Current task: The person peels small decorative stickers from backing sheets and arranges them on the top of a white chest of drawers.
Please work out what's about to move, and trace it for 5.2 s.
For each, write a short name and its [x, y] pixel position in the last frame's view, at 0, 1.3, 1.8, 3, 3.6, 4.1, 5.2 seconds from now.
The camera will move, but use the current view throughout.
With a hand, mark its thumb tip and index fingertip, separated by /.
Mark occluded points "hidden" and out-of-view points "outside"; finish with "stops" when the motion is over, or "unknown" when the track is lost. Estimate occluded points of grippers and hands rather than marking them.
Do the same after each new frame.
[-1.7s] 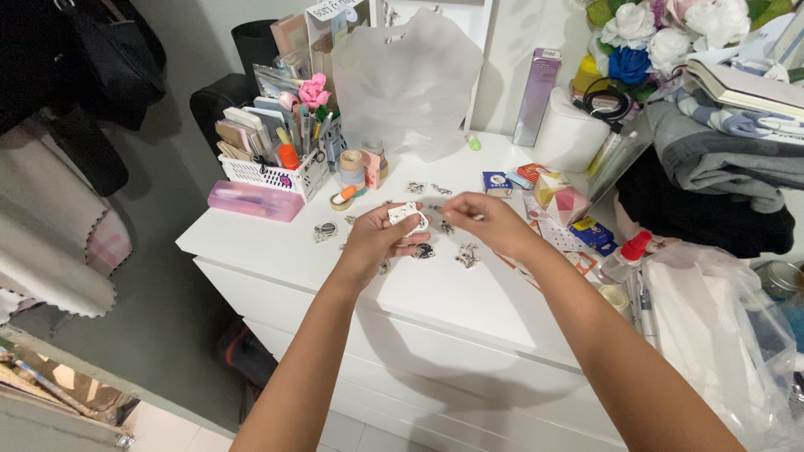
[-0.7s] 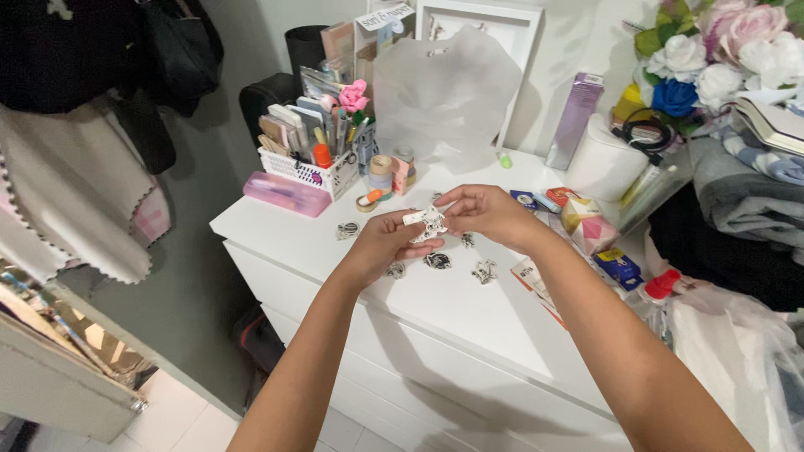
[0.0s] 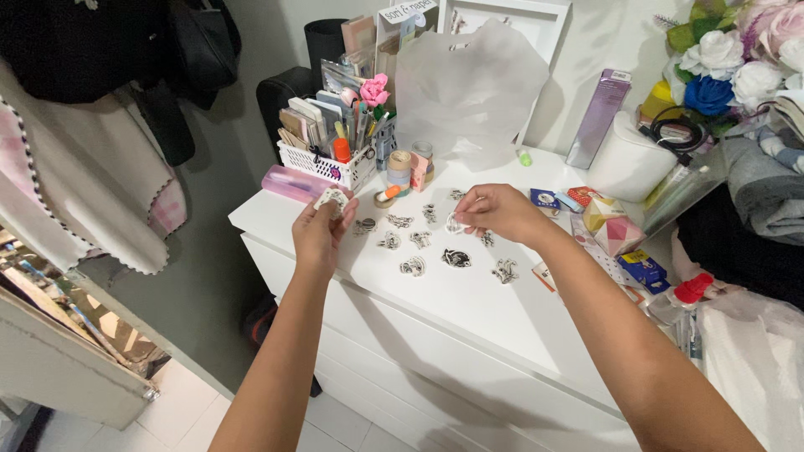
white die-cut illustrated sticker: [456, 223] [363, 250] stops
left hand: [332, 201]/[340, 192] [314, 208]/[323, 196] [339, 215]/[350, 209] [336, 205]/[342, 193] [339, 209]/[347, 196] [342, 212]/[355, 204] [338, 206]/[347, 200]
right hand: [456, 218]/[459, 218] [367, 252]/[372, 245] [350, 215]/[358, 210] [367, 227]/[361, 215] [358, 224]/[368, 218] [363, 211]/[367, 212] [370, 222]/[370, 215]

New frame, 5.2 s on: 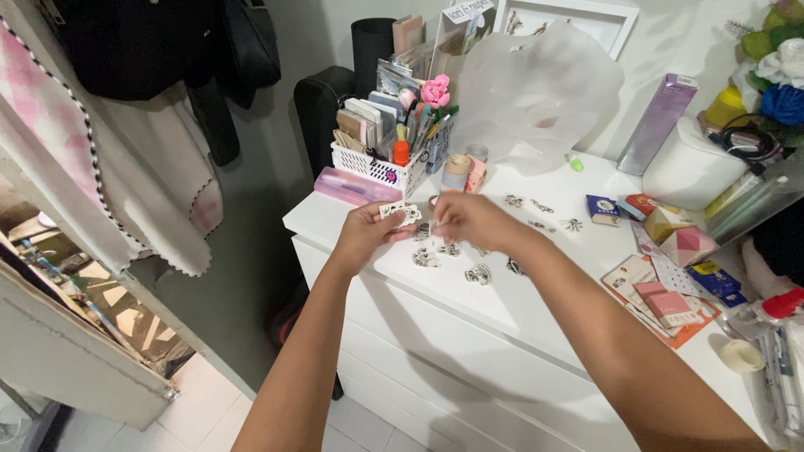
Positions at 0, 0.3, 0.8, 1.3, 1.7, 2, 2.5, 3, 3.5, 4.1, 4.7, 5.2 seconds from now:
stack of black-and-white stickers: [401, 212] [399, 211] [398, 210] [413, 218] [457, 202] [491, 207] [492, 208] [496, 220] [524, 228] [503, 212] [486, 203] [507, 223]
small black-and-white sticker: hidden hidden hidden hidden [472, 207] [512, 216] [546, 221] [547, 235] [555, 228] [552, 210] [592, 222] hidden
left hand: [401, 213]/[407, 207] [399, 212]/[405, 205] [399, 211]/[405, 206] [414, 219]/[421, 216] [462, 206]/[470, 199] [502, 219]/[512, 209] [501, 215]/[506, 206] [506, 228]/[507, 221] [534, 237]/[532, 234] [517, 219]/[519, 212] [499, 208]/[499, 199] [522, 230]/[521, 226]
right hand: [436, 231]/[436, 224] [428, 258]/[427, 245] [434, 271]/[408, 240] [449, 227]/[452, 214] [485, 208]/[481, 200] [522, 221]/[519, 204] [554, 236]/[553, 216] [562, 241]/[542, 228] [569, 228]/[545, 201] [560, 210]/[551, 203] [598, 217]/[595, 214] [595, 226]/[595, 228]

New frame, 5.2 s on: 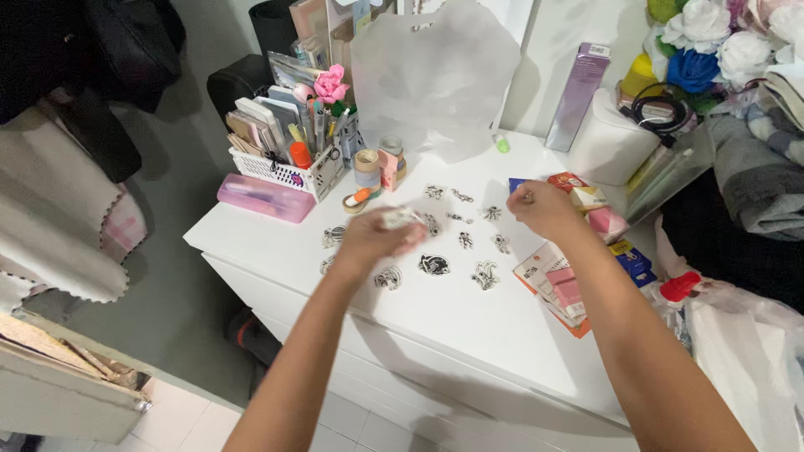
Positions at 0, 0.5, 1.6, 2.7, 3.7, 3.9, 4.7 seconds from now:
stack of black-and-white stickers: [401, 220] [420, 228] [355, 198] [434, 194] [440, 207] [439, 205] [428, 205]
small black-and-white sticker: hidden hidden hidden [492, 202] [495, 204] [485, 209] [499, 244]
left hand: [415, 226]/[418, 221] [427, 222]/[432, 225] [353, 206]/[360, 192] [453, 200]/[448, 192] [466, 209]/[456, 204] [461, 208]/[453, 201] [436, 208]/[442, 203]
right hand: [506, 208]/[508, 209] [493, 197]/[485, 196] [425, 230]/[412, 206] [498, 201]/[495, 200] [501, 198]/[496, 202] [497, 207]/[496, 207] [498, 245]/[504, 229]

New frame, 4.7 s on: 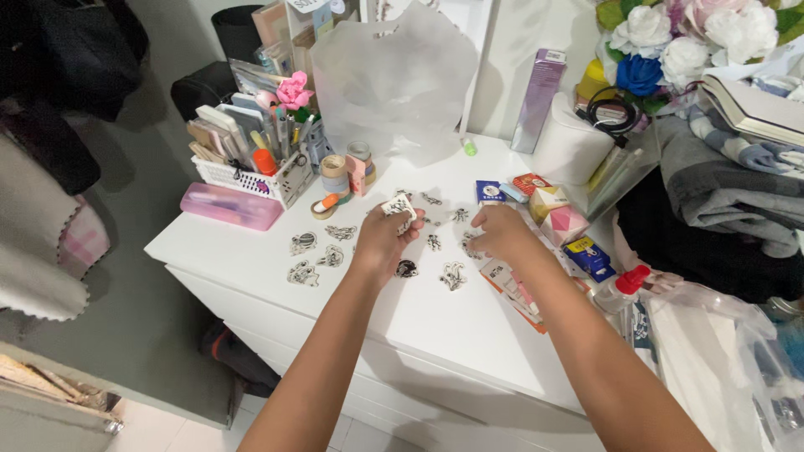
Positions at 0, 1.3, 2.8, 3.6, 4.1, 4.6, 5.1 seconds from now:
stack of black-and-white stickers: [398, 208] [307, 219] [363, 218] [400, 227] [398, 226] [396, 229] [382, 222]
black-and-white floral sticker: hidden hidden [433, 239] [417, 239] [420, 225] [406, 257] [393, 288]
left hand: [405, 211]/[412, 205] [307, 220]/[319, 211] [358, 218]/[370, 216] [405, 240]/[409, 230] [404, 233]/[407, 227] [395, 230]/[400, 230] [381, 223]/[388, 222]
right hand: [469, 246]/[476, 230] [397, 238]/[406, 214] [435, 239]/[434, 230] [416, 235]/[414, 217] [425, 224]/[422, 217] [417, 220]/[417, 220] [413, 256]/[415, 248]

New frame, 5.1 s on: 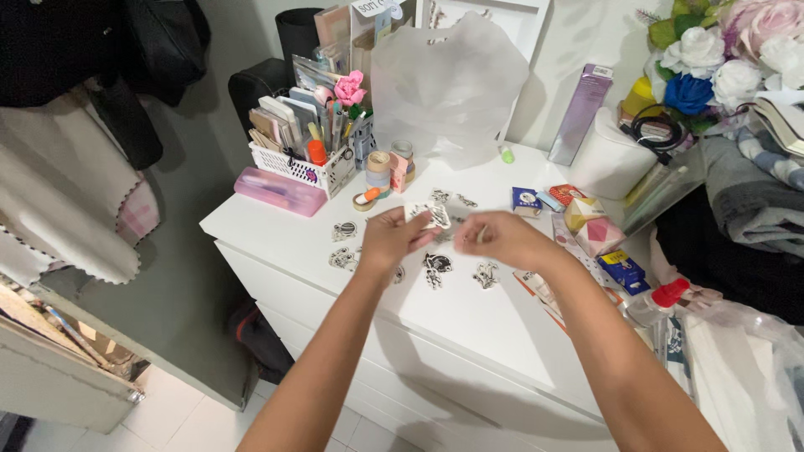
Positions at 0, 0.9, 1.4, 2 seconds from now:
stack of black-and-white stickers: [427, 215] [416, 226] [460, 245] [462, 253]
black-and-white floral sticker: [433, 277] [473, 237] [485, 235] [500, 232]
left hand: [426, 215]/[432, 216] [415, 226]/[419, 230] [459, 248]/[464, 249] [467, 253]/[471, 258]
right hand: [456, 249]/[456, 242] [478, 230]/[483, 227] [487, 218]/[480, 230] [500, 223]/[493, 214]

